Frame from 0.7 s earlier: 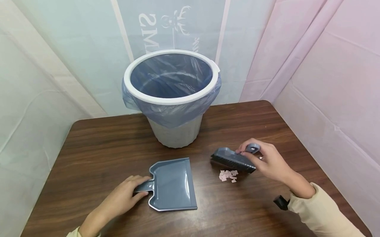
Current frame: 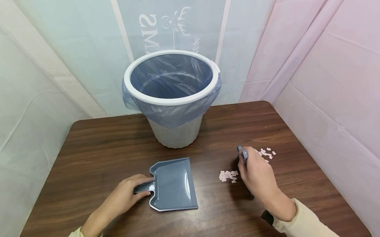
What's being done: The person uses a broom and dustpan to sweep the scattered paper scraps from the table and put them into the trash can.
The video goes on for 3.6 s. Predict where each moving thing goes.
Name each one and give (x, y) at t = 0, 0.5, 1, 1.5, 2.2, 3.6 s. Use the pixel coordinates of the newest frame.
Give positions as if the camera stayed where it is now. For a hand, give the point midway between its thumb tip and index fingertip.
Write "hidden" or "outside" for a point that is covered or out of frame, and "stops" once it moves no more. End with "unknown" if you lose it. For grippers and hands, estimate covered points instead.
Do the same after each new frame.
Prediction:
blue-gray hand broom: (242, 160) (224, 159) (206, 160) (184, 163) (189, 172) (244, 164)
pile of pink paper scraps: (228, 176) (221, 177) (204, 180) (190, 184) (174, 188) (172, 188)
right hand: (246, 156) (227, 159) (208, 161) (184, 165) (193, 156) (257, 146)

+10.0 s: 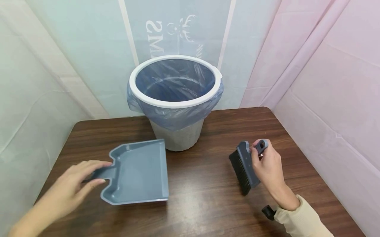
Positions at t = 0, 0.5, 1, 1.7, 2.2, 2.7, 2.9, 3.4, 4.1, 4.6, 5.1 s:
blue-gray dustpan: (137, 172) (166, 187) (171, 193) stops
blue-gray hand broom: (245, 167) (246, 166) (256, 153) (277, 140) (273, 140) (250, 149) (243, 151) (238, 155) (229, 161) (220, 156) (223, 168)
pile of pink paper scraps: hidden hidden hidden (263, 159) (263, 159) (263, 159) (263, 159) (263, 159) (263, 159) (263, 159) (217, 180)
left hand: (111, 174) (145, 187) (152, 193) stops
right hand: (259, 148) (260, 147) (271, 135) (288, 132) (282, 136) (254, 150) (247, 153) (240, 157) (237, 150) (228, 159) (233, 167)

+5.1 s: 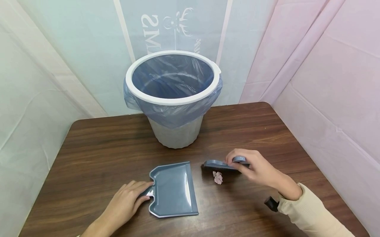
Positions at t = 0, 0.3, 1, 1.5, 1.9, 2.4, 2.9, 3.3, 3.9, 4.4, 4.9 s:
blue-gray dustpan: (172, 190) (172, 190) (172, 190) (172, 189) (172, 190) (172, 190) (172, 190) (172, 190) (172, 189) (170, 188) (150, 182)
blue-gray hand broom: (223, 165) (239, 160) (226, 160) (206, 165) (191, 168) (182, 172) (186, 175) (206, 169) (236, 167) (246, 167) (246, 166)
pile of pink paper scraps: (217, 177) (218, 177) (218, 177) (203, 182) (192, 186) (180, 191) (176, 192) (176, 192) (176, 192) (174, 191) (155, 185)
left hand: (153, 192) (153, 192) (153, 191) (153, 192) (153, 192) (153, 192) (153, 191) (153, 192) (153, 192) (151, 191) (128, 184)
right hand: (233, 164) (245, 151) (228, 160) (208, 167) (191, 172) (182, 176) (191, 167) (213, 156) (244, 149) (255, 149) (256, 148)

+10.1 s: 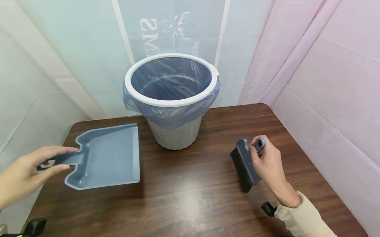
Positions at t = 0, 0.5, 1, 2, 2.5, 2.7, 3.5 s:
blue-gray dustpan: (106, 157) (134, 173) (157, 188) (179, 181) (186, 180) (186, 180) hidden
blue-gray hand broom: (246, 164) (246, 164) (246, 164) (240, 166) (204, 170) (202, 173) hidden
left hand: (73, 159) (107, 177) (135, 188) (160, 183) (169, 181) (170, 181) unknown
right hand: (256, 146) (256, 146) (257, 146) (245, 151) (209, 181) (199, 195) unknown

